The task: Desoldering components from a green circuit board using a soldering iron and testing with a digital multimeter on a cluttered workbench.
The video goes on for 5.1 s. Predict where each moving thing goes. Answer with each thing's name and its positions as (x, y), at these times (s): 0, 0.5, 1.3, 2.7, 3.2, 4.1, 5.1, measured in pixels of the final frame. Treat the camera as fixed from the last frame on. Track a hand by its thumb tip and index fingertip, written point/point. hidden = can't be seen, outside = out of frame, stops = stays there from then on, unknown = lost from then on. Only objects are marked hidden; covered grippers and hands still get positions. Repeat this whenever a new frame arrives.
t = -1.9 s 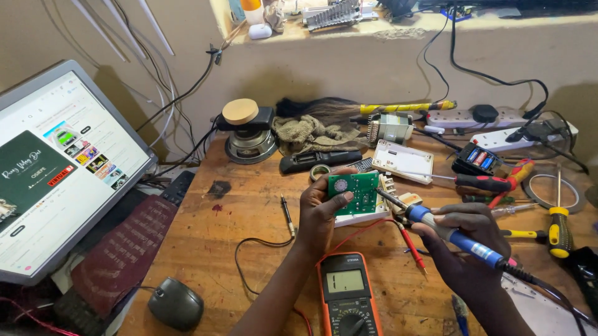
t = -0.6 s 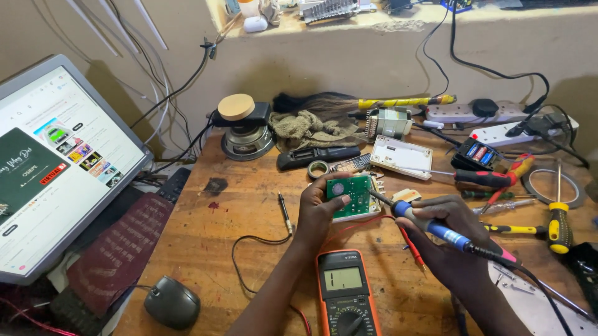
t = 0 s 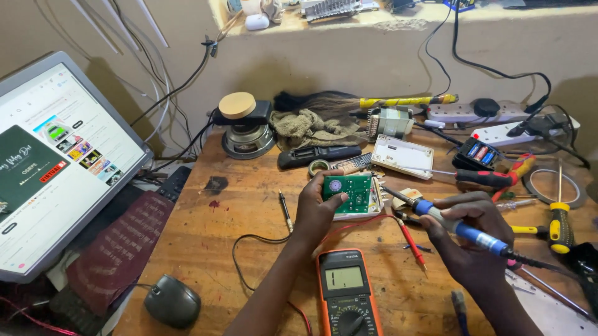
blue soldering iron: (453, 224) (506, 215) (429, 245) (448, 232) (478, 225) (431, 219) (416, 236)
green circuit board: (348, 194) (353, 213) (341, 223) (342, 224) (345, 204) (341, 193) (342, 194)
white plastic device casing: (359, 203) (353, 191) (347, 199) (348, 199) (350, 192) (346, 199) (345, 198)
left hand: (346, 194)/(345, 176) (339, 208)/(340, 212) (321, 217)/(325, 218) (316, 220)/(326, 218) (336, 205)/(332, 196) (330, 188)/(335, 186) (331, 188)/(335, 193)
right hand: (424, 216)/(448, 214) (476, 203)/(509, 204) (401, 242)/(416, 238) (420, 233)/(436, 226) (452, 218)/(474, 216) (411, 216)/(426, 210) (400, 231)/(405, 226)

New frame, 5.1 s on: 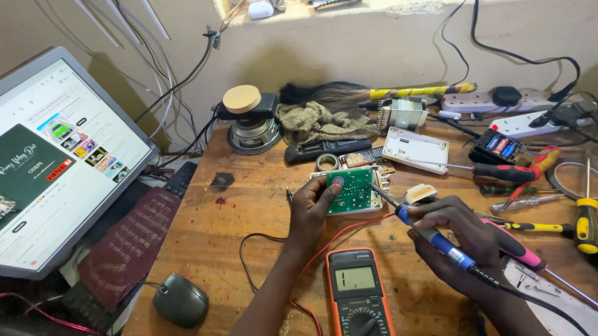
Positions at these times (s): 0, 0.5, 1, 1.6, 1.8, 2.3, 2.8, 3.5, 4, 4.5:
blue soldering iron: (432, 236) (434, 235) (433, 233) (432, 226) (429, 222) (422, 215) (425, 208) (394, 206) (368, 210) (334, 214)
green circuit board: (350, 190) (349, 190) (349, 190) (351, 190) (350, 190) (349, 188) (357, 189) (366, 183) stops
white plastic device casing: (354, 195) (353, 195) (354, 195) (357, 195) (356, 195) (356, 194) (365, 197) (375, 186) stops
left hand: (339, 184)/(343, 189) (337, 184)/(342, 186) (338, 185)/(343, 182) (340, 186)/(344, 184) (339, 186)/(343, 182) (341, 192)/(325, 164) (352, 196)/(344, 165) (394, 198)/(393, 185) (378, 209)/(368, 191) (345, 213)/(340, 201)
right hand: (413, 231)/(419, 226) (414, 230)/(423, 231) (416, 230)/(424, 229) (406, 223)/(430, 218) (403, 223)/(430, 213) (397, 223)/(426, 205) (400, 212)/(429, 198) (381, 330)/(366, 285) (553, 192)/(540, 186) (545, 200)/(528, 190)

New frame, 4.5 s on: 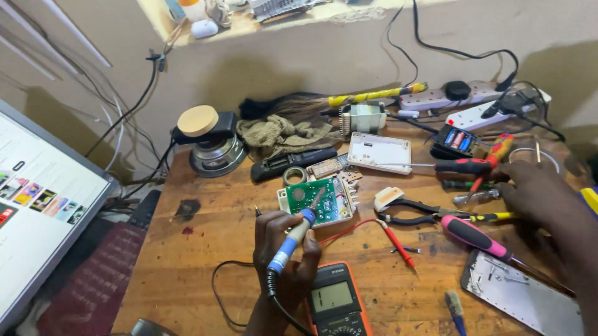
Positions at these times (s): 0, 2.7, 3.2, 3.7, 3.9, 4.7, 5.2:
blue soldering iron: (294, 236) (308, 165) (315, 170) (318, 165) (316, 160) (315, 164) (311, 163)
small green screwdriver: (462, 185) hidden hidden (520, 127) (403, 144) (364, 162) (362, 163)
left hand: (306, 233)/(299, 221) (314, 181)/(315, 184) (323, 182)/(323, 184) (325, 173)/(325, 168) (323, 172)/(324, 166) (318, 174)/(323, 163) (315, 172)/(319, 161)

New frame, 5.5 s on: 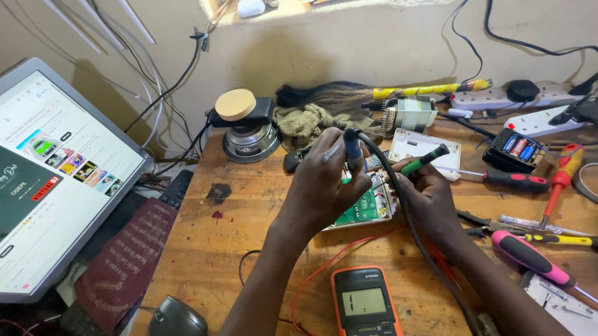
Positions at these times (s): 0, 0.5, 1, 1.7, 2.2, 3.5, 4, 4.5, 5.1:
blue soldering iron: (354, 159) (345, 152) (340, 167) (340, 167) (340, 168) (332, 173) stops
small green screwdriver: (415, 165) (390, 167) (394, 170) (404, 158) (388, 173) (410, 159) (416, 159) (412, 171) (391, 190)
left hand: (358, 167)/(365, 157) (350, 161)/(353, 155) (348, 166)/(347, 157) (348, 169)/(346, 157) (348, 170)/(347, 157) (344, 172)/(340, 159) stops
right hand: (395, 175)/(393, 168) (377, 182)/(377, 174) (375, 181)/(374, 173) (387, 170)/(385, 166) (375, 185)/(371, 174) (389, 170)/(386, 166) (395, 172)/(391, 167) (390, 180)/(388, 170) (374, 196)/(374, 191)

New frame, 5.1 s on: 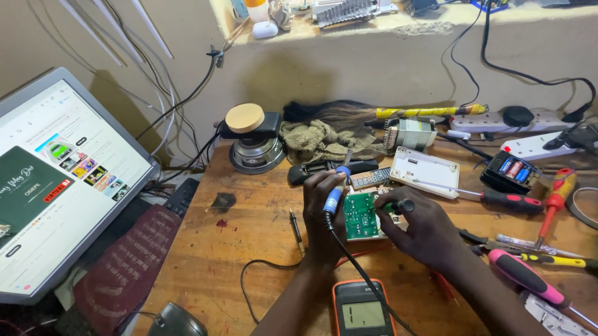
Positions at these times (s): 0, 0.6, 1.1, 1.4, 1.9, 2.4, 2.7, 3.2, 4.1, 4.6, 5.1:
blue soldering iron: (337, 189) (342, 192) (380, 232) (394, 236) (434, 268) outside outside outside outside outside hidden
white plastic device casing: (367, 220) (367, 220) (367, 220) (367, 220) (367, 220) (367, 220) (367, 220) (367, 220) (367, 220) (369, 227) (359, 240)
small green screwdriver: (392, 206) (523, 158) (548, 222) (562, 234) (592, 273) stops
left hand: (347, 190)/(344, 175) (346, 191)/(348, 179) (386, 222)/(386, 213) (401, 232)/(396, 220) (425, 251)/(427, 245) (443, 267)/(451, 252) (471, 299)/(481, 276) (471, 288)/(481, 266) (411, 234)/(417, 212) (363, 226)/(343, 192) (345, 212)/(341, 196)
right hand: (377, 211)/(377, 206) (487, 163)/(492, 164) (557, 235)/(538, 216) (569, 247)/(547, 225) (420, 254)/(419, 223) (538, 255)/(549, 242) outside outside outside (500, 271)/(488, 256) (366, 239)/(374, 209)

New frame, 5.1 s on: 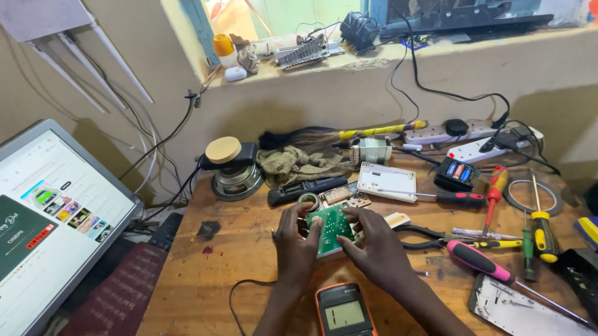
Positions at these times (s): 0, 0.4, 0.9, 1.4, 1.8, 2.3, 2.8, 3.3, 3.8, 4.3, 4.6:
green circuit board: (329, 230) (328, 227) (318, 231) (321, 230) (320, 230) (337, 237) (353, 233) (366, 217) (381, 212) stops
white plastic device casing: (331, 240) (331, 236) (325, 237) (327, 235) (327, 236) (337, 246) (332, 246) (344, 244) (349, 244) (349, 246) (350, 250)
small blue electronic component: (421, 273) (421, 273) (421, 273) (419, 261) (417, 251) (414, 238) hidden hidden hidden hidden hidden
left hand: (318, 219)/(313, 206) (305, 212)/(300, 206) (297, 213)/(295, 205) (334, 244)/(321, 208) (323, 254)/(316, 206) (340, 250)/(325, 220) (368, 248)/(340, 210) (359, 264)/(337, 207) (359, 269)/(351, 216) (358, 269)/(354, 220) (361, 265)/(360, 229)
right hand: (339, 241)/(343, 214) (355, 233)/(357, 203) (425, 204)/(414, 193) (425, 269)/(417, 270) (426, 277)/(419, 274) (415, 240)/(411, 237) (367, 258)/(362, 234) (378, 239)/(379, 242) (399, 232)/(398, 232) stops

